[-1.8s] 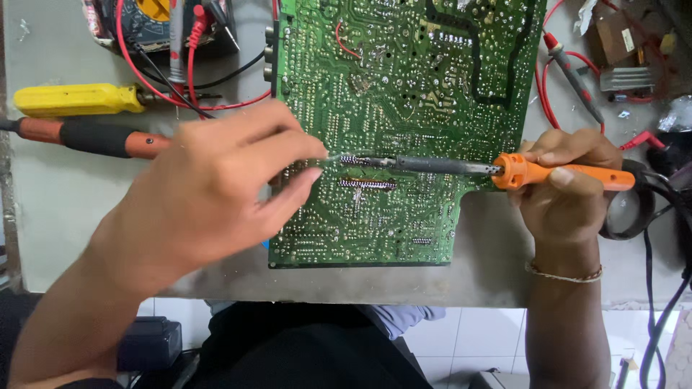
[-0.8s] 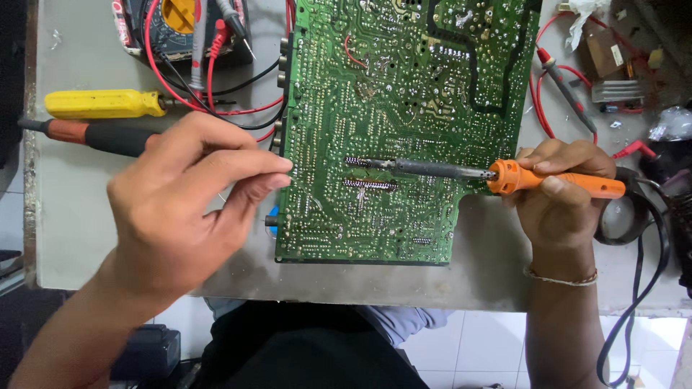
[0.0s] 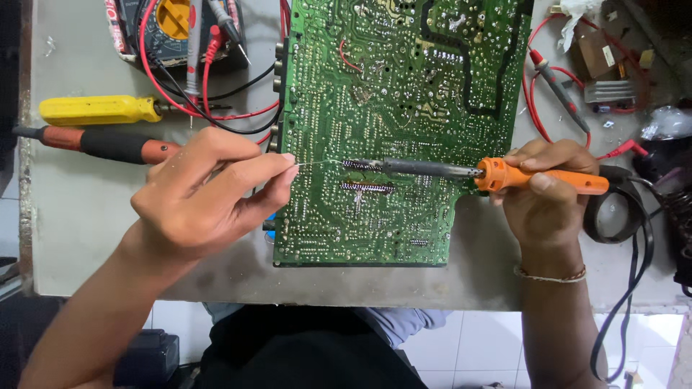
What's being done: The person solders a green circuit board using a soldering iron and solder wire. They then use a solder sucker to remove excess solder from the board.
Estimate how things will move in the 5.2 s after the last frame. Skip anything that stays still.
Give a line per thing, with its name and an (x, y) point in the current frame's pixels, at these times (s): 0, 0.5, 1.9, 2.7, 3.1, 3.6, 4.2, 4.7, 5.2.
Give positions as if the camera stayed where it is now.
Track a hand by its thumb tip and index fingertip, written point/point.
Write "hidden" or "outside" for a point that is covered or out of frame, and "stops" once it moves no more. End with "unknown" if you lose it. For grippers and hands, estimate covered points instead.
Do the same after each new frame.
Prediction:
orange soldering iron: (489, 175) (487, 176) (483, 177) (488, 178) (492, 178) (494, 179) (486, 174) (534, 163) (496, 174)
thin silver solder wire: (305, 163) (307, 165) (322, 165) (340, 166) (351, 165) (306, 171) (291, 161) (287, 135) (285, 135)
left hand: (280, 155)/(281, 158) (285, 153)/(285, 161) (309, 157)/(304, 159) (327, 152)/(317, 175) (340, 153)/(318, 180) (288, 174)/(290, 159) (269, 154)/(275, 157) (262, 134)/(269, 134) (258, 135)/(264, 138)
right hand: (531, 178)/(527, 169) (531, 180)/(524, 171) (525, 183)/(517, 171) (531, 185)/(524, 174) (535, 186)/(529, 171) (536, 182)/(529, 172) (528, 179)/(520, 168) (590, 163)/(578, 156) (544, 168)/(541, 166)

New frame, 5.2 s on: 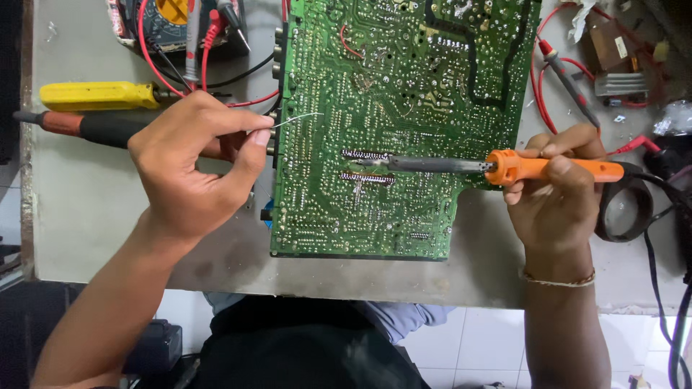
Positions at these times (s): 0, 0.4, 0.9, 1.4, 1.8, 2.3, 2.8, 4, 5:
orange soldering iron: (501, 168) (495, 165) (494, 167) (501, 167) (505, 167) (512, 167) (520, 169) (536, 169) (528, 167)
thin silver solder wire: (284, 122) (287, 127) (291, 130) (291, 131) (290, 130) (291, 131) (290, 130) (373, 169) (374, 165)
left hand: (257, 122)/(263, 125) (258, 127)/(267, 131) (264, 127)/(271, 133) (264, 127)/(272, 133) (264, 128)/(271, 133) (264, 130)/(271, 133) (262, 128)/(269, 133) (357, 160)/(352, 170) (359, 157)/(354, 169)
right hand: (551, 161)/(548, 160) (545, 160)/(543, 155) (544, 164)/(543, 155) (551, 164)/(549, 151) (555, 163)/(551, 150) (561, 167)/(559, 148) (569, 167)/(570, 145) (590, 170)/(590, 144) (582, 166)/(577, 144)

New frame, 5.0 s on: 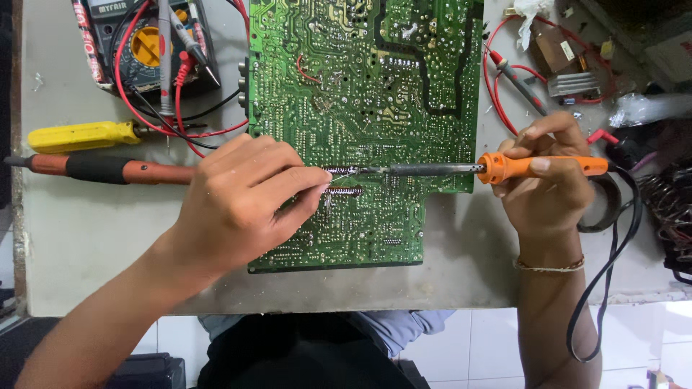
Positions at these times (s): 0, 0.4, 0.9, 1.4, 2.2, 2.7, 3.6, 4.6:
orange soldering iron: (490, 169) (488, 169) (488, 167) (479, 170) (467, 174) (469, 175) (477, 174) (475, 173)
thin silver solder wire: (337, 178) (337, 178) (335, 177) (330, 177) (318, 174) (325, 172) (298, 178) (309, 176)
left hand: (323, 172)/(319, 183) (322, 170)/(318, 183) (319, 168)/(315, 181) (313, 168)/(309, 186) (297, 162)/(295, 184) (311, 163)/(304, 184) (287, 176)/(279, 187) (295, 173)/(290, 186)
right hand: (537, 163)/(531, 143) (530, 162)/(526, 144) (533, 164)/(527, 146) (522, 168)/(518, 148) (509, 174)/(503, 157) (512, 180)/(507, 158) (522, 178)/(520, 155) (520, 177)/(517, 157)

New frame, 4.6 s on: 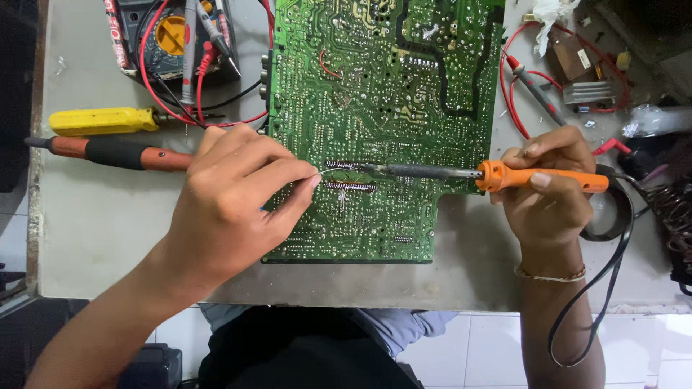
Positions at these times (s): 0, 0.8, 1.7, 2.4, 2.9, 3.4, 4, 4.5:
orange soldering iron: (489, 176) (491, 174) (478, 176) (471, 176) (465, 177) stops
thin silver solder wire: (328, 170) (324, 165) (321, 162) (314, 163) (312, 162) (311, 160) (317, 164) (318, 164)
left hand: (313, 166)/(308, 179) (311, 158)/(306, 172) (309, 156)/(302, 170) (301, 157)/(295, 171) (293, 154)/(292, 172) (292, 151)/(291, 172) (299, 154)/(295, 177) (307, 164)/(303, 172)
right hand: (534, 181)/(532, 161) (535, 178)/(533, 160) (520, 178)/(518, 161) (513, 179)/(510, 163) (508, 182)/(505, 162) (508, 185)/(506, 164) stops

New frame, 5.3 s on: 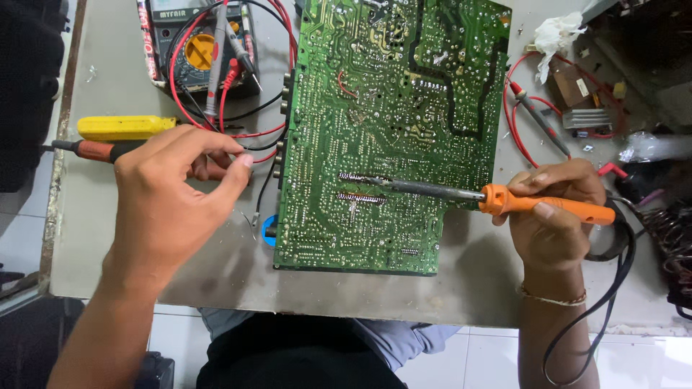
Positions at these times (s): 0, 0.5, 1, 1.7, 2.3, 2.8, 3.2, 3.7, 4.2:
orange soldering iron: (492, 199) (472, 196) (477, 193) (465, 192) (466, 190) (467, 187) (467, 187) (467, 189) (465, 194)
red and black solder sucker: (121, 151) (121, 151) (121, 151) (167, 156) (188, 63) (106, 81) (42, 132) outside (81, 82)
left hand: (241, 153)/(237, 156) (259, 136)/(251, 130) (201, 68)/(218, 53) (182, 175)/(216, 160) (227, 66)/outside (78, 19)/(225, 81) outside/(146, 154) unknown
right hand: (537, 208)/(537, 187) (516, 202)/(515, 185) (520, 201)/(517, 182) (505, 199)/(504, 183) (506, 198)/(504, 179) (510, 194)/(507, 176) (507, 195)/(505, 177) (506, 197)/(505, 182) (507, 203)/(503, 185)

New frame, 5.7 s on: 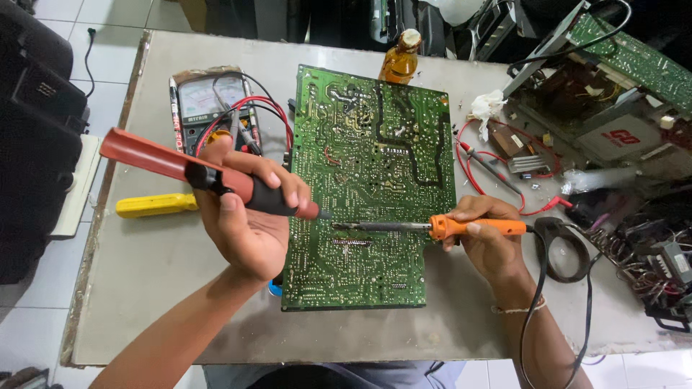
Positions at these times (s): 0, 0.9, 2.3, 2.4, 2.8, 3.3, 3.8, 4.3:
red and black solder sucker: (227, 184) (237, 217) (249, 239) (247, 238) (245, 244) (248, 259) (286, 300) (297, 295)
left hand: (229, 196)/(228, 143) (247, 233)/(258, 209) (267, 257)/(276, 228) (266, 255)/(275, 227) (264, 261)/(273, 233) (270, 268)/(278, 245) (307, 288)/(306, 281) (317, 299)/(321, 268)

